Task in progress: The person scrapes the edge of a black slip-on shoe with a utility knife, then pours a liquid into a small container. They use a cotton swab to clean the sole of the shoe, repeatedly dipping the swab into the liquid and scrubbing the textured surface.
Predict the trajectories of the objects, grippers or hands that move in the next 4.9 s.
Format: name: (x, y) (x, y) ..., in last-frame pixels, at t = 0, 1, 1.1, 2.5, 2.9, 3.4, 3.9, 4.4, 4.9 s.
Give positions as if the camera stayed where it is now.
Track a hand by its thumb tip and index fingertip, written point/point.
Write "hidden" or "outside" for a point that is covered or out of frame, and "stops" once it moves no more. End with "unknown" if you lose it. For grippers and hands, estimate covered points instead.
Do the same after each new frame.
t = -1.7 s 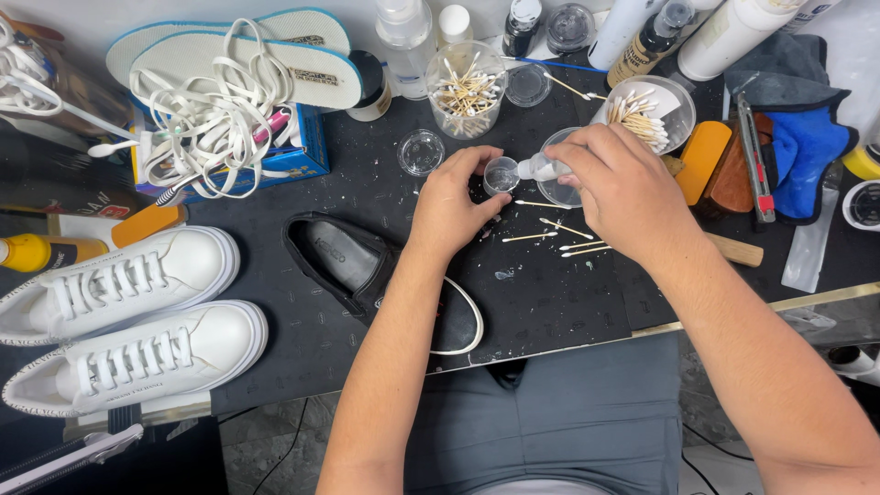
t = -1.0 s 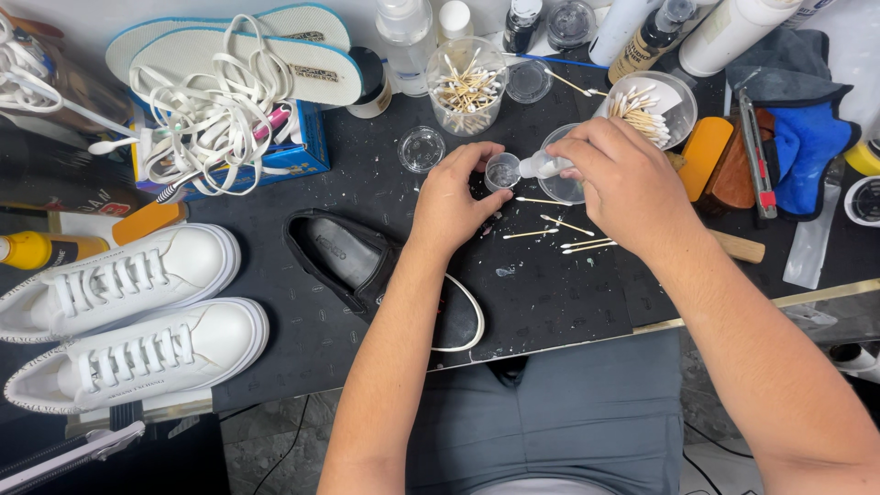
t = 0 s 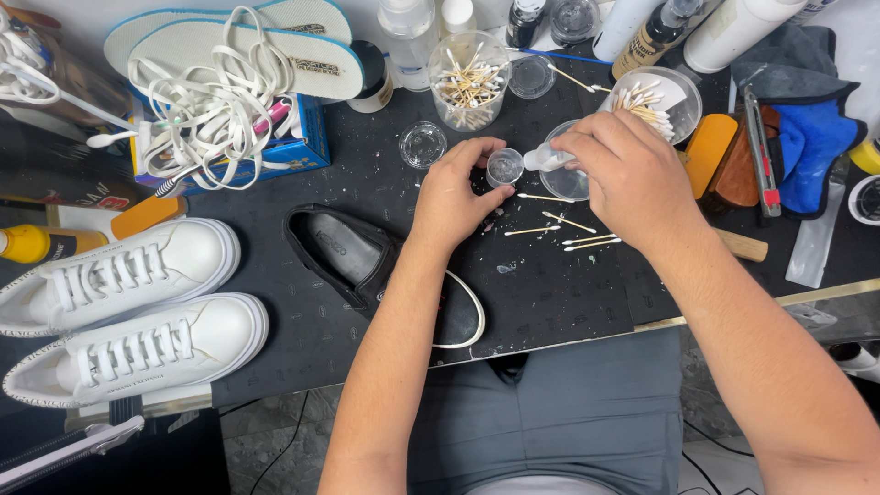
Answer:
small clear plastic bottle: (553, 158) (551, 156) (550, 156) (548, 154) (547, 156) (549, 166) (559, 176) stops
right hand: (575, 160)/(559, 143) (572, 161)/(555, 142) (572, 159)/(553, 142) (572, 156)/(555, 141) (570, 157)/(553, 143) (562, 190)/(559, 152) (558, 199)/(569, 157) stops

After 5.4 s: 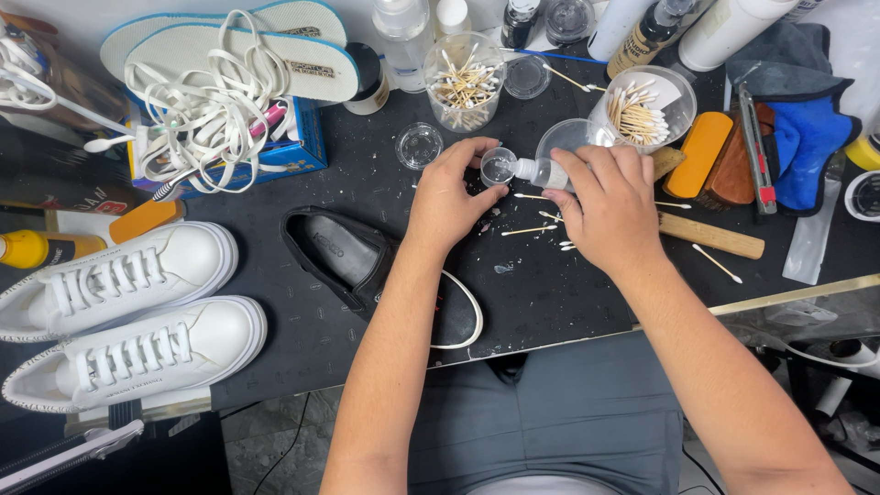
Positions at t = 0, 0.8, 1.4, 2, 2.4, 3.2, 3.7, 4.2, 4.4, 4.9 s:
small clear plastic bottle: (550, 173) (837, 217) (822, 219) stops
black slip-on shoe with white sole: (375, 276) (375, 276) (375, 276) (375, 276) (375, 276) (375, 276) (375, 276) (381, 289) (381, 287) (384, 312)
red and grey utility knife: (756, 151) (756, 151) (756, 151) (772, 167) (769, 158) (732, 119) (739, 137) stops
left hand: (505, 193)/(495, 143) (506, 189)/(499, 137) (508, 190)/(501, 139) (506, 192)/(499, 141) (503, 193)/(497, 143) (503, 198)/(489, 136) (476, 218)/(447, 120) (359, 251)/(341, 264) (381, 272)/(359, 283) (389, 310)/(359, 314)
right hand: (549, 195)/(556, 155) (820, 224)/(852, 213) (783, 225)/(828, 215) (762, 194)/(783, 164) (757, 160)/(764, 141) (723, 129)/(729, 105) (643, 228)/(647, 219) (600, 262)/(600, 249) (599, 264)/(603, 254) (572, 262)/(582, 254)

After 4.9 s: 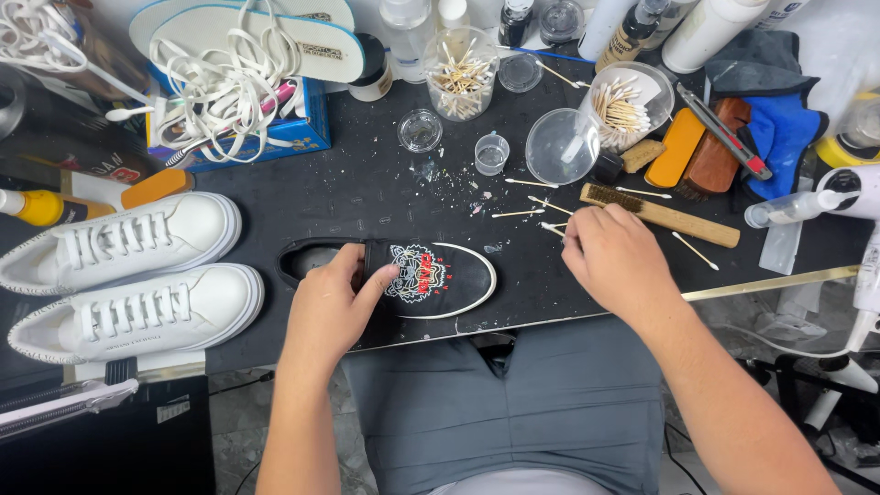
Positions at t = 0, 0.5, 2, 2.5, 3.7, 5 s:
black slip-on shoe with white sole: (388, 278) (387, 272) (362, 234) (385, 258) (368, 256) (386, 284)
wooden cotton swab: (560, 231) hidden (480, 244) (473, 235) hidden (479, 222)
left hand: (394, 269)/(366, 272) (400, 286)/(366, 279) (306, 213)/(363, 209) (368, 252)/(386, 251) (353, 214)/(404, 157) (386, 186)/(436, 172)
right hand: (567, 241)/(577, 234) (508, 148)/(514, 143) (481, 249)/(473, 244) (473, 237)/(468, 231) (500, 152)/(501, 152) (468, 220)/(467, 215)

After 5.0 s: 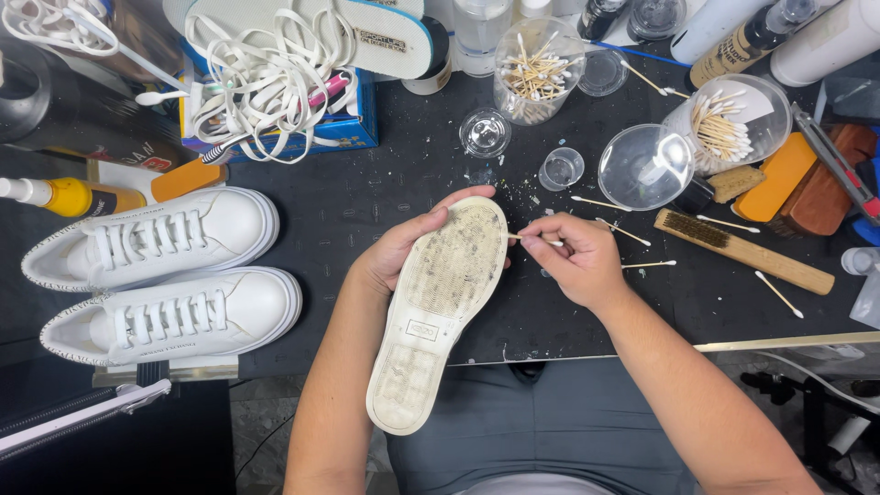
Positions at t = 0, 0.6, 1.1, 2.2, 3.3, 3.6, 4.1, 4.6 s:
wooden cotton swab: (532, 238) (535, 240) (536, 244) (588, 182) (588, 174) (544, 241) (533, 260) (536, 255)
right hand: (527, 242)/(526, 237) (530, 242)/(526, 242) (529, 243)/(527, 243) (587, 180)/(592, 177) (601, 183)/(607, 176) (544, 240)/(540, 232) (531, 260)/(527, 254) (532, 254)/(528, 251)

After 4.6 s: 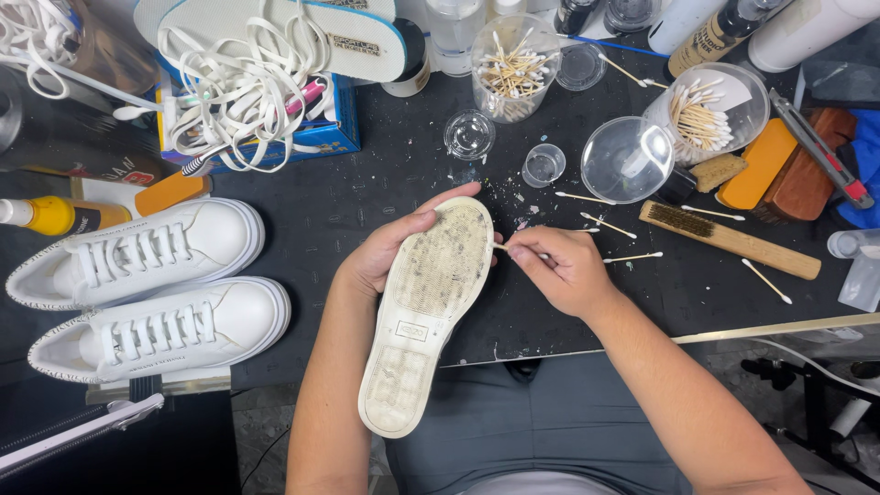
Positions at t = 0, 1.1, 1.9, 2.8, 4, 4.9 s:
wooden cotton swab: (520, 250) (512, 261) (517, 267) (513, 274) (554, 174) (502, 257)
left hand: (433, 212)/(480, 185) (430, 210)/(477, 185) (428, 213)/(476, 186) (427, 213)/(476, 186) (432, 213)/(477, 187) (414, 203)/(462, 177)
right hand: (516, 250)/(512, 246) (508, 259)/(511, 259) (508, 265)/(515, 267) (505, 272)/(509, 274) (564, 185)/(558, 173) (505, 258)/(498, 246)

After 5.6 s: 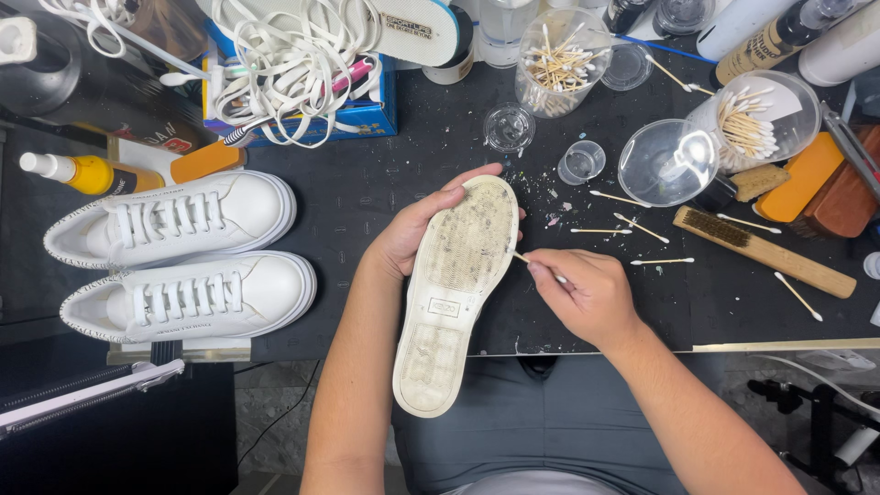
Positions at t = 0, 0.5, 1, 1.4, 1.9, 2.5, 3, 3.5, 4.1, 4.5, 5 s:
black slip-on shoe with white sole: (454, 293) (455, 292) (455, 293) (455, 291) (455, 293) (455, 293) (455, 293) (448, 285) (454, 271) stops
wooden cotton swab: (539, 267) (539, 268) (528, 290) (535, 267) (531, 277) (533, 267) (524, 280) (612, 178) (604, 153) (530, 245) (530, 246)
left hand: (460, 188)/(505, 167) (463, 187)/(505, 166) (462, 185)/(507, 164) (462, 187)/(507, 166) (463, 185)/(508, 166) (462, 185)/(509, 166) (462, 186)/(508, 168) (436, 179)/(488, 152) (432, 165)/(470, 135) (433, 169)/(468, 134) (438, 175)/(471, 133)
right hand: (532, 269)/(528, 257) (532, 270)/(530, 262) (527, 281)/(523, 271) (530, 270)/(527, 264) (526, 273)/(523, 266) (534, 267)/(526, 258) (524, 287)/(521, 278) (609, 183)/(610, 171) (598, 150)/(600, 148) (524, 247)/(518, 236) (518, 250)/(516, 242)

